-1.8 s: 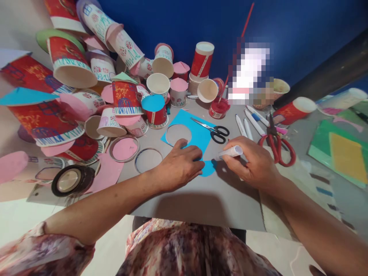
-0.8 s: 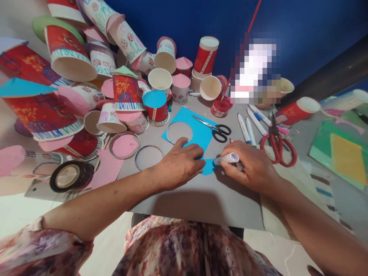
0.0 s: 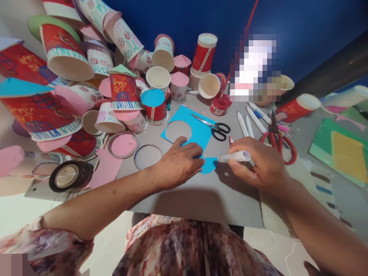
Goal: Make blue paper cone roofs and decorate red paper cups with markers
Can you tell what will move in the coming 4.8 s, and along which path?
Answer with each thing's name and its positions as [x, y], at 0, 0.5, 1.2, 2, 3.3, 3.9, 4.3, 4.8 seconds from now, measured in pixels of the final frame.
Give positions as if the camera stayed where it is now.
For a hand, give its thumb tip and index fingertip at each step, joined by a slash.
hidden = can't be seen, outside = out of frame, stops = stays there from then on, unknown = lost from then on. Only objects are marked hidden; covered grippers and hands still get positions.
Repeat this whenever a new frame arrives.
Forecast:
white glue stick: [235, 157] [220, 158] [239, 147] [229, 132] [234, 132] stops
blue paper circle cone roof: [207, 165] [205, 165] [207, 165] [214, 154] [211, 149] [211, 156] [216, 155] [211, 159]
left hand: [201, 167]/[198, 166] [201, 168]/[198, 166] [200, 167]/[199, 166] [198, 151]/[204, 149] [205, 143]/[201, 128] [211, 151]/[204, 145] [210, 153]/[203, 153] [207, 151]/[204, 151]
right hand: [229, 159]/[228, 157] [217, 158]/[216, 156] [232, 147]/[233, 147] [231, 136]/[232, 128] [223, 148]/[224, 157] [219, 150]/[220, 157] [222, 145]/[224, 156] [218, 153]/[224, 164]

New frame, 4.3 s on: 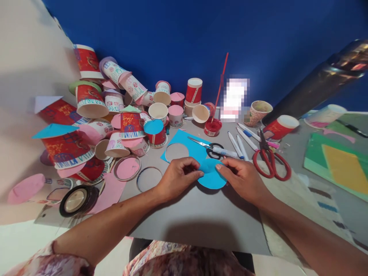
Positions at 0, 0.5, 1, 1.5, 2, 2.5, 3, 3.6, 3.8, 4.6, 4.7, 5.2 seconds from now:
blue paper circle cone roof: [212, 175] [207, 178] [207, 181] [207, 183] [208, 185] [204, 184] [204, 183] [202, 182] [202, 181] [196, 173] [194, 170] [194, 168]
left hand: [205, 173]/[200, 173] [203, 171]/[200, 172] [203, 173]/[197, 169] [203, 175]/[202, 173] [206, 175]/[203, 177] [202, 177]/[196, 184] [204, 177]/[200, 183] [204, 173]/[202, 182] [204, 170]/[204, 175] [188, 149]/[201, 159] [189, 153]/[199, 158] [189, 157]/[198, 153]
right hand: [216, 165]/[220, 176] [213, 173]/[220, 183] [212, 175]/[218, 185] [210, 176]/[214, 183] [211, 175]/[212, 182] [212, 175]/[214, 182] [212, 175]/[216, 182] [209, 178]/[219, 186] [210, 176]/[222, 186] [255, 139]/[253, 147] [261, 138]/[260, 147] [224, 152]/[227, 151]

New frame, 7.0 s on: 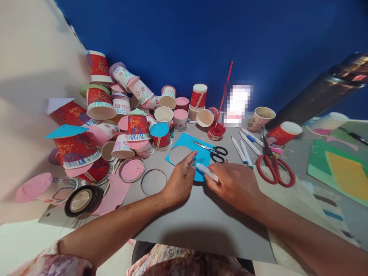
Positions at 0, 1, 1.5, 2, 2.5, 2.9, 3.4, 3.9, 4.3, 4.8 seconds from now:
white glue stick: [207, 172] [220, 159] [210, 176] [212, 170] [216, 163] [216, 166] [209, 171] [213, 172] [207, 174] [212, 180]
blue paper circle cone roof: [200, 172] [198, 168] [196, 168] [197, 174] [196, 173] [196, 169] [198, 177] [199, 174] [200, 182] [197, 179]
left hand: [198, 166]/[199, 151] [198, 163]/[197, 154] [197, 161]/[195, 158] [197, 171]/[197, 157] [199, 173]/[201, 159] [199, 169]/[200, 158] [206, 168]/[210, 165] [204, 165]/[207, 161] [201, 170]/[202, 160] [197, 168]/[197, 153]
right hand: [209, 172]/[213, 176] [218, 159]/[216, 158] [212, 174]/[206, 178] [213, 169]/[206, 170] [217, 162]/[212, 162] [216, 168]/[214, 162] [208, 171]/[210, 168] [211, 170]/[214, 169] [209, 174]/[205, 173] [210, 179]/[210, 176]

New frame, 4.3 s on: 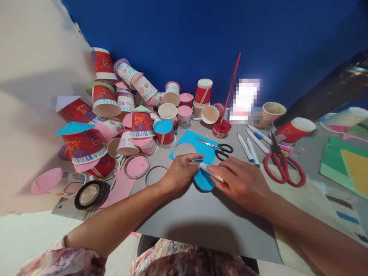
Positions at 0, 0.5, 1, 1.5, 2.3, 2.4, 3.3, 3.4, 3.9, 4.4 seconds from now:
white glue stick: [212, 172] [216, 177] [216, 174] [219, 172] [221, 169] [228, 164] [223, 171] [230, 163] [225, 155] [223, 158]
left hand: [205, 167]/[206, 157] [201, 165]/[202, 150] [202, 166]/[206, 158] [203, 167]/[206, 154] [210, 168]/[209, 157] [207, 167]/[207, 159] [202, 167]/[207, 158] [201, 167]/[207, 158] [204, 173]/[214, 172] [188, 152]/[190, 145]
right hand: [213, 171]/[209, 170] [215, 176]/[215, 173] [215, 173]/[216, 172] [216, 171]/[217, 170] [219, 168]/[218, 165] [224, 164]/[224, 161] [221, 169]/[221, 169] [228, 162]/[225, 160] [227, 158]/[223, 153] [224, 158]/[222, 156]

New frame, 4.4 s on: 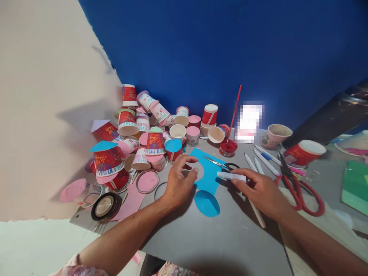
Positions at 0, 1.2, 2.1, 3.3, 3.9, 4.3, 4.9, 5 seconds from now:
white glue stick: [231, 177] [247, 164] [249, 169] [222, 183] [222, 179] [223, 178] [227, 181] [227, 181]
left hand: [197, 170]/[198, 164] [152, 193]/[152, 192] [165, 187]/[169, 189] [205, 108]/[210, 104] [215, 105]/[212, 99] [215, 105]/[214, 101] [222, 112]/[215, 113] [223, 121]/[215, 122]
right hand: [232, 177]/[230, 175] [250, 168]/[245, 164] [247, 171]/[244, 167] [228, 188]/[224, 183] [226, 186]/[225, 179] [225, 187]/[226, 179] [302, 140]/[315, 136] [304, 140]/[313, 138]

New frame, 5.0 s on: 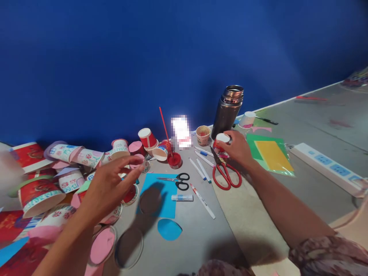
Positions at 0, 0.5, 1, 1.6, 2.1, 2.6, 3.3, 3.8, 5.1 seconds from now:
white glue stick: [182, 198] [182, 198] [182, 198] [182, 198] [182, 198] [184, 203] [189, 182] [187, 200] [188, 197]
red paper cup with blue marker stripes: [223, 144] [200, 166] [178, 197] [148, 195] [147, 192] [150, 197] [160, 200] [172, 202] [170, 199]
left hand: [145, 166]/[143, 164] [176, 202]/[173, 179] [176, 199]/[176, 180] [136, 193]/[150, 186] [137, 191]/[145, 187] [141, 198]/[147, 190] [162, 208]/[159, 191] [172, 218]/[170, 192] [170, 214]/[166, 190]
right hand: [218, 141]/[223, 136] [206, 154]/[201, 151] [174, 184]/[174, 176] [183, 190]/[184, 192] [176, 223]/[181, 222] [181, 210]/[183, 203] [181, 185]/[184, 182] [177, 210]/[178, 204] [178, 203]/[182, 202]

